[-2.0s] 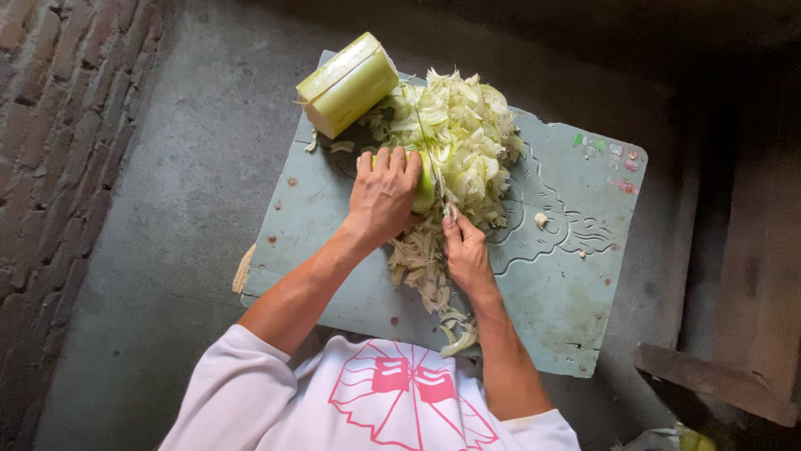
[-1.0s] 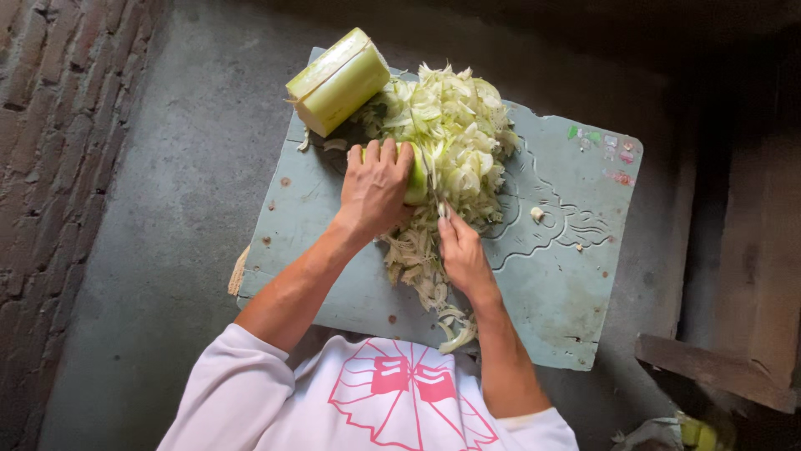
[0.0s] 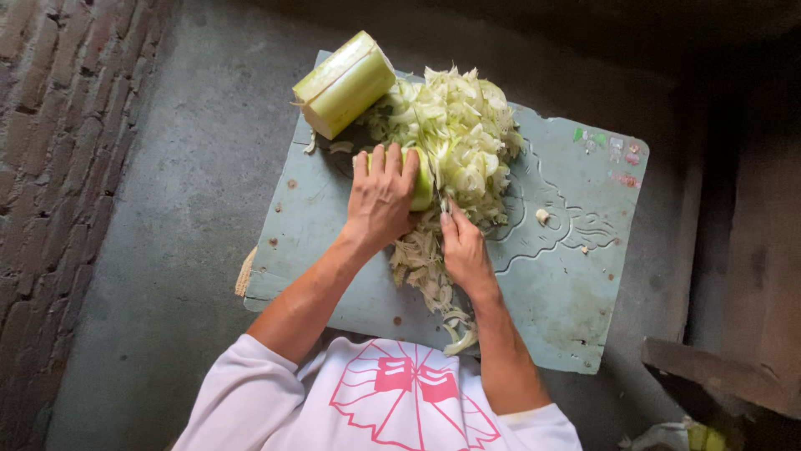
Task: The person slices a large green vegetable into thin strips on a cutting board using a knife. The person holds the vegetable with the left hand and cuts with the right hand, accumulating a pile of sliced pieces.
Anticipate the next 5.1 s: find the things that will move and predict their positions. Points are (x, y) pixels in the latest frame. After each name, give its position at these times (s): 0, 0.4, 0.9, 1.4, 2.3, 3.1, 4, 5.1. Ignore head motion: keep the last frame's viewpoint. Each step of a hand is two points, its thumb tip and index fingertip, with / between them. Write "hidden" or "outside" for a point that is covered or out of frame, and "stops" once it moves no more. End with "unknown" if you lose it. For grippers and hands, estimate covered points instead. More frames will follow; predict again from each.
kitchen knife: (437, 179) (445, 198) (447, 222) (445, 213) (444, 212) (431, 170) (436, 173) (440, 193)
left hand: (417, 209)/(411, 151) (426, 226)/(406, 146) (428, 223)/(410, 148) (429, 205)/(411, 147) (422, 185)/(410, 149) stops
right hand: (445, 213)/(445, 193) (454, 239)/(449, 217) (460, 271)/(457, 248) (458, 259)/(457, 238) (456, 257)/(454, 235) (443, 210)/(443, 194) (446, 202)/(440, 191) (452, 229)/(448, 207)

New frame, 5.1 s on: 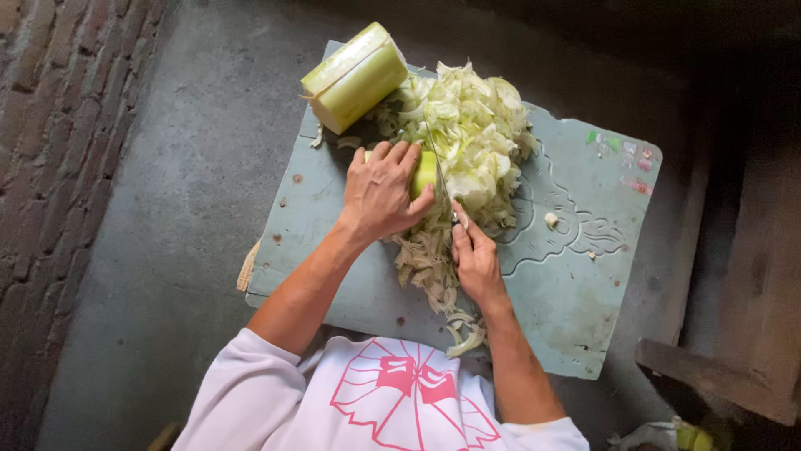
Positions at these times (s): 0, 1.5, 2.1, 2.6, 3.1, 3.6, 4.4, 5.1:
kitchen knife: (446, 190) (450, 226) (435, 172) (436, 160) (454, 173) (447, 196) (449, 211) (447, 206)
left hand: (428, 187)/(413, 144) (426, 184)/(414, 145) (426, 183)/(413, 144) (428, 184)/(419, 146) (423, 215)/(421, 137) (423, 209)/(425, 133) (421, 211)/(420, 132) (431, 163)/(418, 134)
right hand: (457, 228)/(453, 206) (462, 263)/(458, 237) (452, 218)/(448, 194) (449, 194)/(446, 174) (460, 209)/(453, 185) (456, 245)/(454, 218) (457, 259)/(459, 231) (457, 257)/(457, 231)

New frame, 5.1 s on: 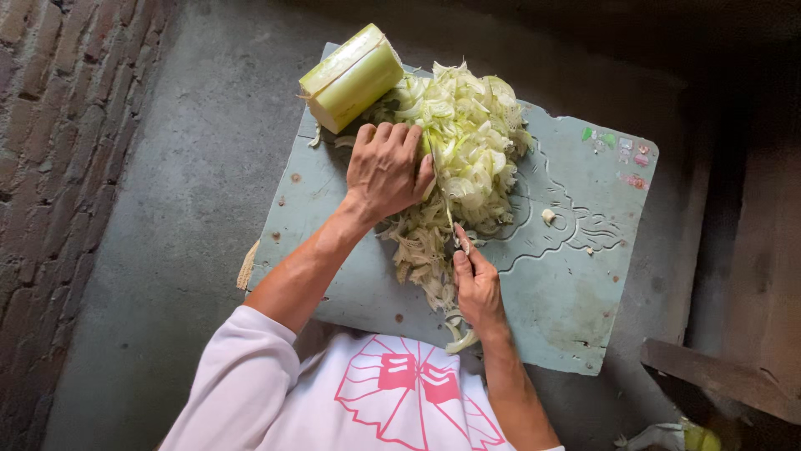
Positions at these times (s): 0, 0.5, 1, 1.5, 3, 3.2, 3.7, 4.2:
kitchen knife: (446, 203) (435, 152) (448, 193) (436, 151) (453, 212) (452, 207) (440, 167) (450, 203)
left hand: (428, 160)/(414, 131) (429, 159)/(416, 130) (429, 158)/(414, 131) (425, 187)/(414, 145) (420, 201)/(419, 137) (419, 201)/(422, 138) (422, 194)/(421, 134) (420, 194)/(420, 137)
right hand: (456, 253)/(456, 228) (449, 199)/(448, 175) (458, 242)/(457, 219) (449, 195)/(447, 175) (463, 262)/(458, 239) (464, 257)/(459, 235) (451, 218)/(449, 193) (458, 253)/(459, 227)

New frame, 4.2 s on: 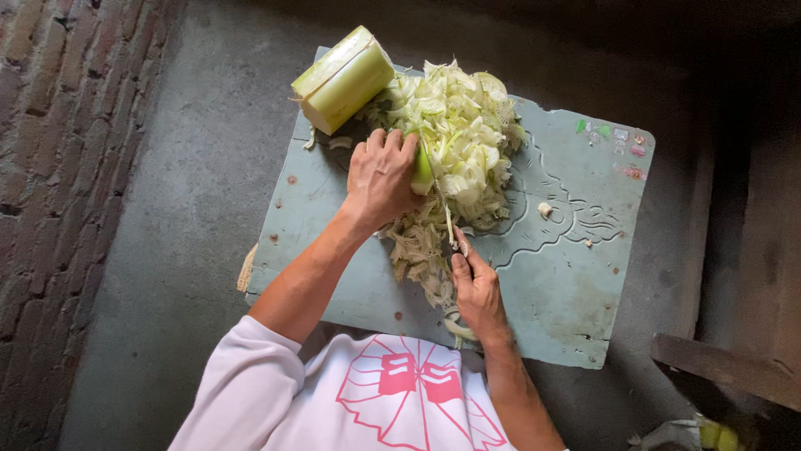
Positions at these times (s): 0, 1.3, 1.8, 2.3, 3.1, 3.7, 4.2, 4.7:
kitchen knife: (444, 205) (434, 156) (451, 214) (436, 153) (448, 206) (424, 150) (432, 181) (443, 216)
short green vegetable stem piece: (408, 167) (410, 164) (412, 164) (410, 165) (407, 170) (408, 173) (408, 183) (405, 174)
left hand: (414, 198)/(411, 142) (418, 196)/(410, 148) (417, 197)/(409, 147) (417, 195)/(411, 144) (428, 198)/(408, 146) (426, 199)/(409, 143) (414, 230)/(412, 144) (423, 215)/(408, 128)
right hand: (453, 256)/(454, 229) (445, 204)/(442, 198) (464, 264)/(454, 261) (448, 195)/(447, 185) (463, 254)/(462, 229) (449, 197)/(447, 180) (446, 220)/(443, 197) (458, 260)/(457, 234)

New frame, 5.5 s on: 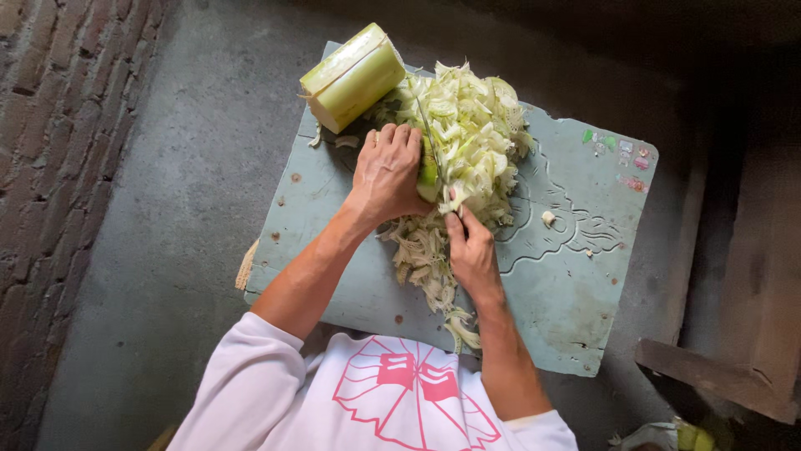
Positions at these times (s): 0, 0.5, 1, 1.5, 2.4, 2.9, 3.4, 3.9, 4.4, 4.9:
kitchen knife: (437, 163) (444, 190) (437, 156) (440, 166) (442, 188) (445, 169) (457, 190) (452, 210) (439, 148) (451, 197)
left hand: (429, 207)/(417, 142) (424, 203)/(417, 142) (424, 204)/(416, 140) (424, 204)/(415, 141) (425, 213)/(417, 147) (420, 209)/(428, 133) (417, 197)/(427, 122) (414, 186)/(425, 121) (418, 191)/(421, 119) (419, 194)/(422, 120)
right hand: (450, 214)/(451, 193) (455, 234)/(457, 212) (448, 206)/(448, 186) (452, 215)/(451, 194) (455, 236)/(452, 221) (451, 210)/(440, 216) (464, 233)/(452, 245) (460, 248)/(450, 233) (447, 188)/(448, 169) (457, 234)/(452, 217)

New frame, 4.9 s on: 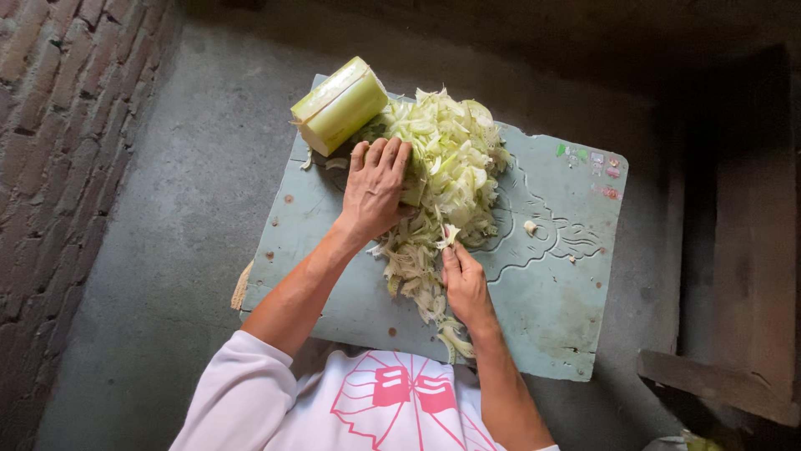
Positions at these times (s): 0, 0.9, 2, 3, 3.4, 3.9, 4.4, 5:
kitchen knife: (438, 213) (440, 224) (442, 225) (426, 211) (418, 184) (435, 217) (421, 180) (420, 171)
left hand: (407, 212)/(406, 142) (409, 213)/(408, 142) (419, 201)/(400, 153) (416, 208)/(401, 154) (424, 207)/(396, 161) (419, 205)/(402, 152) stops
right hand: (445, 248)/(441, 232) (449, 256)/(444, 236) (450, 266)/(449, 241) (445, 258)/(443, 235) (434, 231)/(434, 207) (452, 261)/(451, 238) (437, 223)/(435, 201) (438, 210)/(436, 188)

